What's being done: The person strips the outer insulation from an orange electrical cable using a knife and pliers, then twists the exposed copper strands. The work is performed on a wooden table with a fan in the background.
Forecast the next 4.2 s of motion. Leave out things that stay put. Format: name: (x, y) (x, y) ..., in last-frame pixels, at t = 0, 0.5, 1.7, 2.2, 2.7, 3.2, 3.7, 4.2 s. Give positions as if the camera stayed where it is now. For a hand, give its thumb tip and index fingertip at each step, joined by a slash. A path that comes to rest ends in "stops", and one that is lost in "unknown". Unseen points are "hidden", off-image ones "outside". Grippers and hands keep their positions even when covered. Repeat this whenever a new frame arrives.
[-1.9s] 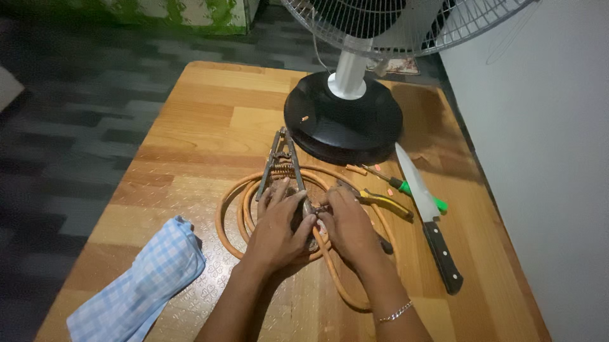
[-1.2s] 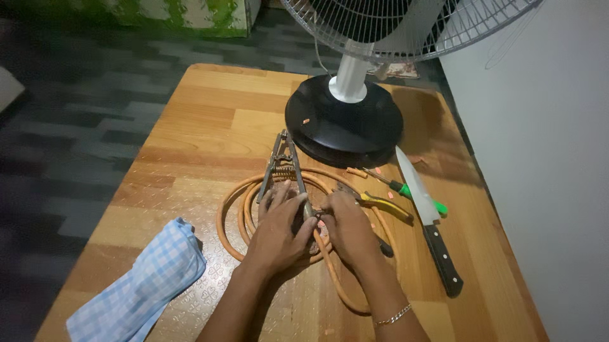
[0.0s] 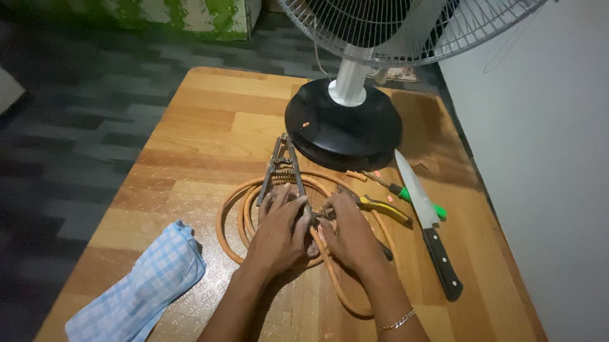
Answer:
left hand: (305, 217)/(304, 199) (300, 220)/(303, 198) (307, 225)/(311, 205) (307, 229)/(311, 208) (306, 230)/(313, 208) (303, 226)/(312, 207) stops
right hand: (323, 221)/(330, 206) (323, 218)/(328, 209) (309, 241)/(317, 250) (332, 219)/(329, 197) (326, 219)/(324, 218) (323, 223)/(327, 210) (324, 219)/(327, 217) (322, 220)/(329, 215)

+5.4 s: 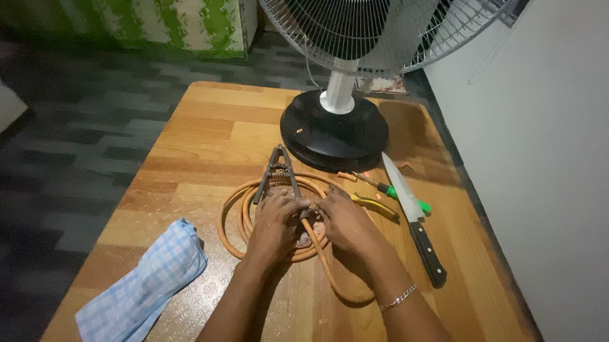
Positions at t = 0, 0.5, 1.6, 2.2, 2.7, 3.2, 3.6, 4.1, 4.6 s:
left hand: (305, 216)/(307, 203) (304, 218)/(307, 203) (300, 195)/(305, 209) stops

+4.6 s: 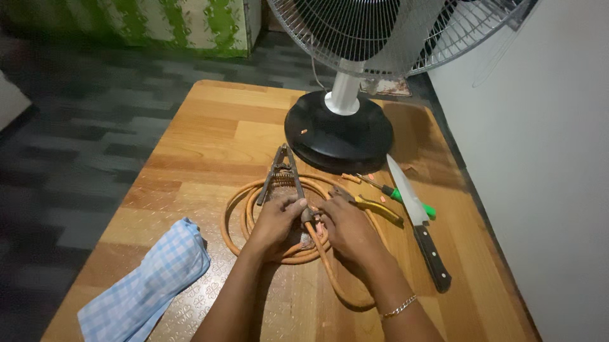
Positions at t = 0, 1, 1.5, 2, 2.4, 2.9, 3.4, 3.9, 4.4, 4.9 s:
right hand: (323, 216)/(321, 208) (324, 219)/(322, 199) (321, 215)/(326, 212) (323, 216)/(320, 210) (322, 214)/(325, 211) (325, 218)/(325, 208) (323, 215)/(323, 209) (322, 216)/(323, 203) (322, 216)/(324, 208) (328, 214)/(333, 203)

